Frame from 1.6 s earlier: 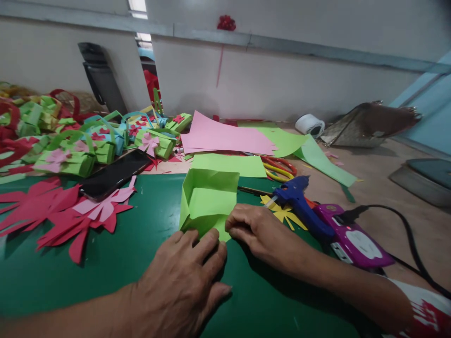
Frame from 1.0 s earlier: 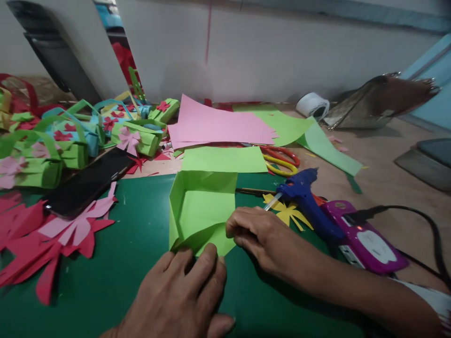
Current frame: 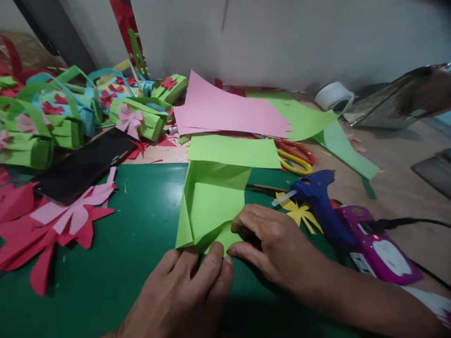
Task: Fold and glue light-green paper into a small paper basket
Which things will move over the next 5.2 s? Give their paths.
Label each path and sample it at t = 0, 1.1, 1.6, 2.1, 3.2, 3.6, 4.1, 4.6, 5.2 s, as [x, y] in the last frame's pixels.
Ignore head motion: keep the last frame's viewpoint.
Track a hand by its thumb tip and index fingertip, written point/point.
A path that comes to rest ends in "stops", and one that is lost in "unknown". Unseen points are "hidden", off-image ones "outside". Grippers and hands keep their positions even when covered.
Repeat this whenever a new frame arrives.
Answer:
light-green folded paper basket: [213, 206] [215, 210] [213, 204] [225, 201] [204, 212] [201, 210] stops
left hand: [222, 316]/[229, 262] [214, 271]/[229, 259] [224, 264]/[227, 263] [190, 241]/[196, 245] [197, 280]/[196, 265] [212, 258]/[199, 228] [199, 230]/[204, 208] [198, 234]/[205, 210] [204, 224]/[187, 244]
right hand: [235, 242]/[243, 242] [247, 236]/[244, 239] [252, 256]/[248, 259] [247, 272]/[249, 276] [243, 227]/[249, 226] [235, 233]/[216, 228] [238, 240]/[218, 235] [251, 242]/[222, 232] [252, 237]/[221, 223]

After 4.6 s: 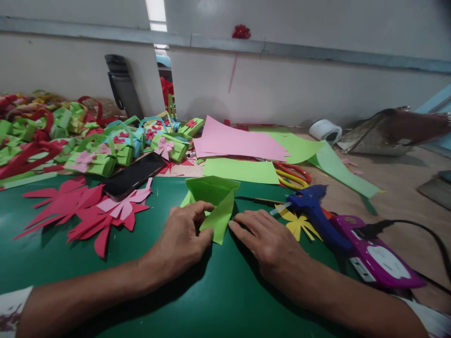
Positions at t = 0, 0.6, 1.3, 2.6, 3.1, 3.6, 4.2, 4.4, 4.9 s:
left hand: [210, 227]/[215, 211] [215, 220]/[203, 230] [212, 222]/[217, 205] [209, 234]/[212, 242] [209, 232]/[211, 242] [214, 238]/[216, 243] [212, 233]/[211, 245] stops
right hand: [252, 235]/[229, 228] [254, 234]/[228, 222] [235, 248]/[219, 242] [226, 252]/[224, 249] [224, 246]/[227, 249] [223, 236]/[225, 245] [225, 234]/[222, 240] [224, 231]/[224, 240] [224, 230]/[224, 237]

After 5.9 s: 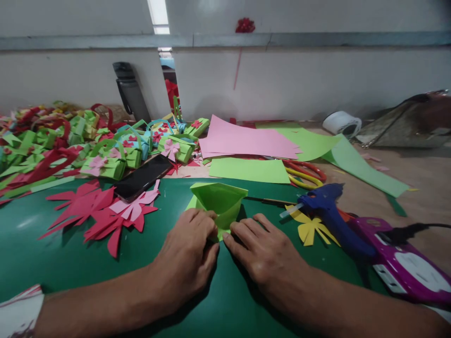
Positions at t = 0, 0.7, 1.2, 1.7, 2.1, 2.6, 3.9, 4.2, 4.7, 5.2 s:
light-green folded paper basket: [218, 207] [217, 208] [217, 208] [217, 209] [216, 207] [216, 208] [244, 220] [249, 217] [246, 222] [241, 233]
left hand: [214, 240]/[216, 246] [215, 258]/[223, 245] [211, 258]/[216, 252] [211, 257]/[218, 253] [213, 261]/[225, 241] [216, 259]/[222, 248] [221, 233]/[238, 226] [241, 239]/[232, 243] [240, 248]/[239, 246] [260, 232]/[243, 244]
right hand: [234, 250]/[225, 242] [240, 252]/[231, 243] [247, 252]/[238, 247] [241, 247]/[223, 235] [243, 250]/[226, 235] [244, 251]/[231, 240] [247, 230]/[245, 237] [253, 216]/[248, 223] [260, 200]/[260, 210] [261, 201]/[256, 207]

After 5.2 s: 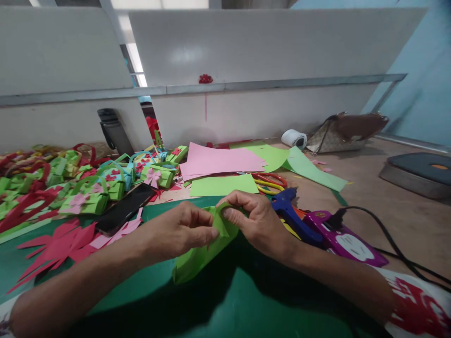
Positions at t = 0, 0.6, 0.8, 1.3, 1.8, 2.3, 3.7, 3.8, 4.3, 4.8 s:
light-green folded paper basket: [209, 238] [210, 235] [217, 224] [216, 222] [219, 220] [220, 221] [217, 224] [216, 224] [218, 228] [218, 229]
left hand: [221, 234]/[210, 247] [221, 229]/[215, 237] [218, 238]/[214, 231] [209, 238]/[214, 235] [213, 242]/[225, 247] [211, 239]/[218, 245] [209, 244]/[206, 247] [209, 243]/[204, 249] [210, 247]/[222, 238] [209, 247]/[216, 244]
right hand: [223, 209]/[219, 215] [221, 215]/[219, 209] [224, 212]/[221, 202] [225, 213]/[220, 202] [223, 218]/[218, 204] [225, 216]/[218, 205] [225, 232]/[210, 213] [224, 234]/[210, 213] [224, 227]/[213, 210] [226, 229]/[212, 212]

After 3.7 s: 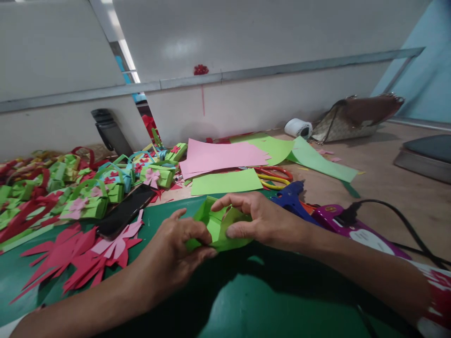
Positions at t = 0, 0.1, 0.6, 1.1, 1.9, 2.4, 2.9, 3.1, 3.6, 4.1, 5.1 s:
light-green folded paper basket: [218, 225] [218, 225] [220, 230] [220, 230] [218, 231] [217, 230] [217, 232] [216, 235] [214, 234] [212, 230] [219, 233]
left hand: [211, 248]/[208, 251] [211, 246]/[206, 252] [213, 251]/[225, 241] [211, 251]/[219, 247] [212, 249]/[218, 249] [214, 247]/[217, 247] [210, 254]/[217, 254] [211, 252]/[217, 257] [206, 265]/[215, 267] [204, 262]/[209, 266] [207, 252]/[209, 261]
right hand: [227, 234]/[211, 214] [226, 236]/[211, 213] [226, 228]/[214, 210] [228, 231]/[213, 213] [238, 251]/[207, 217] [233, 251]/[207, 217] [233, 250]/[210, 223] [231, 243]/[208, 223] [226, 245]/[228, 252] [225, 242]/[233, 248] [225, 254]/[210, 244]

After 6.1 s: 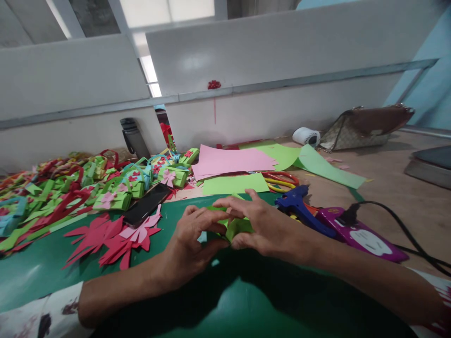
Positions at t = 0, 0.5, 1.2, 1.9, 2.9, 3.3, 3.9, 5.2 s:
light-green folded paper basket: [228, 223] [219, 209] [220, 211] [218, 209] [216, 211] [215, 212] [213, 211] [211, 210]
left hand: [228, 238]/[231, 220] [216, 218]/[214, 203] [215, 224]/[217, 212] [213, 217]/[215, 215] [221, 224]/[226, 238] [216, 222]/[211, 243] [214, 225]/[216, 244] [216, 224]/[215, 241]
right hand: [236, 238]/[210, 209] [232, 222]/[233, 224] [233, 220]/[236, 231] [238, 215]/[239, 227] [233, 220]/[234, 227] [233, 220]/[234, 226] [228, 221]/[230, 226] [236, 220]/[227, 226]

